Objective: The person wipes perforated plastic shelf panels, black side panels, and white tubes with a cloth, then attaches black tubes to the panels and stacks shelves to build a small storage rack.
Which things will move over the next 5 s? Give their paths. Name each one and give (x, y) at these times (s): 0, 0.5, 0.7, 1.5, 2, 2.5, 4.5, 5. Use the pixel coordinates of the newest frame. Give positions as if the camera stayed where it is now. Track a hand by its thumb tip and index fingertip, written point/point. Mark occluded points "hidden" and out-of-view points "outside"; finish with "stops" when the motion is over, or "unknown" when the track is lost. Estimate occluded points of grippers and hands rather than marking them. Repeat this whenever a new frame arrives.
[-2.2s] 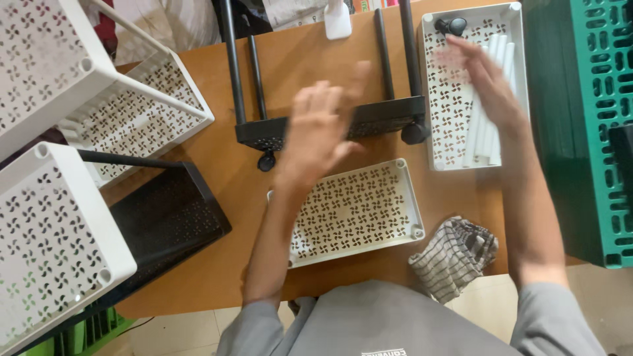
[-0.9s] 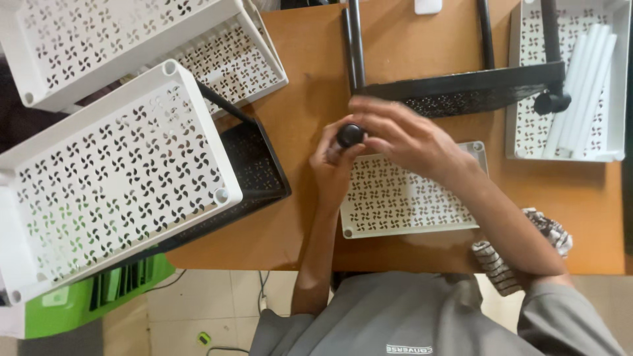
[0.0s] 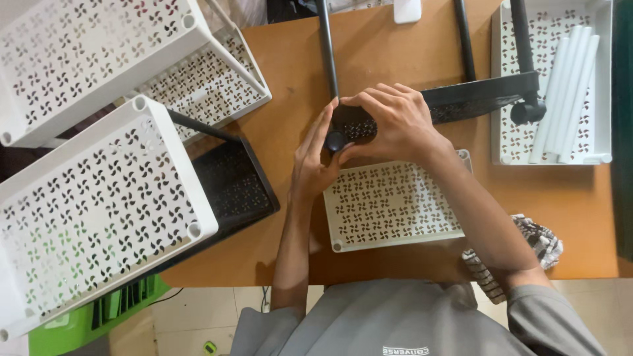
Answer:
black perforated shelf with four black tubes: (435, 106) (421, 110) (427, 107) (397, 97) (391, 92) (388, 95) (386, 124) (392, 122)
black caster wheel: (335, 141) (335, 142) (335, 139) (322, 151) hidden hidden (316, 168) (316, 168)
white perforated shelf panel: (398, 202) (398, 202) (398, 202) (398, 202) (398, 202) (398, 202) (424, 23) (412, 31)
left hand: (355, 145)/(330, 102) (352, 152)/(326, 102) (338, 109)/(323, 87) (326, 145)/(326, 124) (332, 145)/(322, 121) (322, 143)/(318, 135) (296, 116)/(276, 77) (265, 117)/(257, 94)
right hand: (343, 156)/(346, 100) (396, 125)/(426, 63) (529, 56)/(560, 35) (479, 129)/(477, 95) (470, 123)/(478, 97) (472, 134)/(485, 115) outside (608, 10)/(557, 0)

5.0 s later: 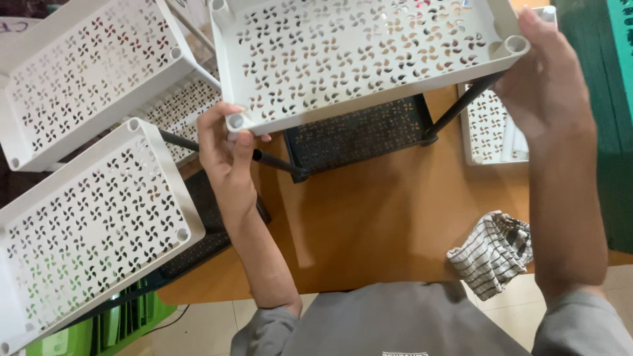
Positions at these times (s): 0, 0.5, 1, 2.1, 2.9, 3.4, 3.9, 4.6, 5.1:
black perforated shelf with four black tubes: (358, 129) (357, 129) (322, 135) (359, 131) (340, 145) (336, 150) (338, 151) (337, 150) (368, 159)
black caster wheel: (300, 177) (300, 177) (300, 177) hidden hidden hidden hidden (295, 177) (317, 198)
white perforated shelf panel: (366, 49) (360, 47) (353, 40) (395, 30) (355, 47) (357, 53) (359, 61) (376, 61) (382, 94)
left hand: (244, 130)/(237, 111) (236, 124)/(228, 106) (427, 78)/(446, 47) (284, 145)/(225, 116) (299, 145)/(252, 104) (299, 148)/(249, 110) (303, 141)/(255, 106) (238, 83)/(240, 45) (259, 94)/(271, 62)
right hand: (533, 22)/(494, 17) (531, 10)/(465, 66) (553, 10)/(464, 60) (565, 54)/(499, 89) (327, 142)/(280, 123) (324, 135)/(287, 130) (323, 141)/(282, 132) (328, 151)/(285, 136) (248, 77)/(242, 57)

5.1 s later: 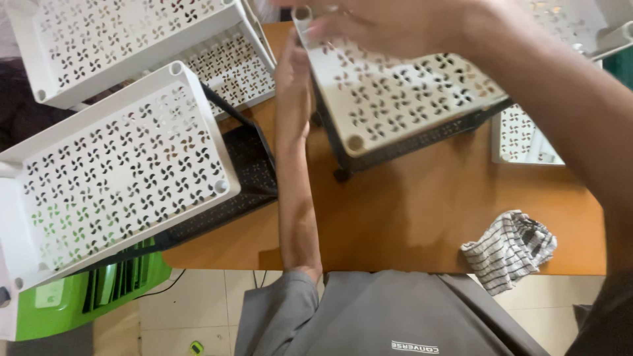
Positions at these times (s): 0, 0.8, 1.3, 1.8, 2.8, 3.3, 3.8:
black perforated shelf with four black tubes: (405, 138) (359, 156) (349, 162) (397, 136) (408, 161) (390, 80) (402, 61)
black caster wheel: (342, 175) (346, 192) (348, 189) (330, 181) (340, 172) (323, 120) (335, 112)
white perforated shelf panel: (455, 61) (458, 85) (447, 73) (441, 36) (436, 79) outside outside
left hand: (301, 58)/(313, 29) (316, 83)/(323, 69) (330, 90)/(317, 48) (316, 25)/outside (400, 108)/(370, 39) (367, 21)/outside (395, 27)/outside
right hand: (309, 30)/(300, 11) (322, 50)/(333, 50) (318, 45)/(317, 4) unknown

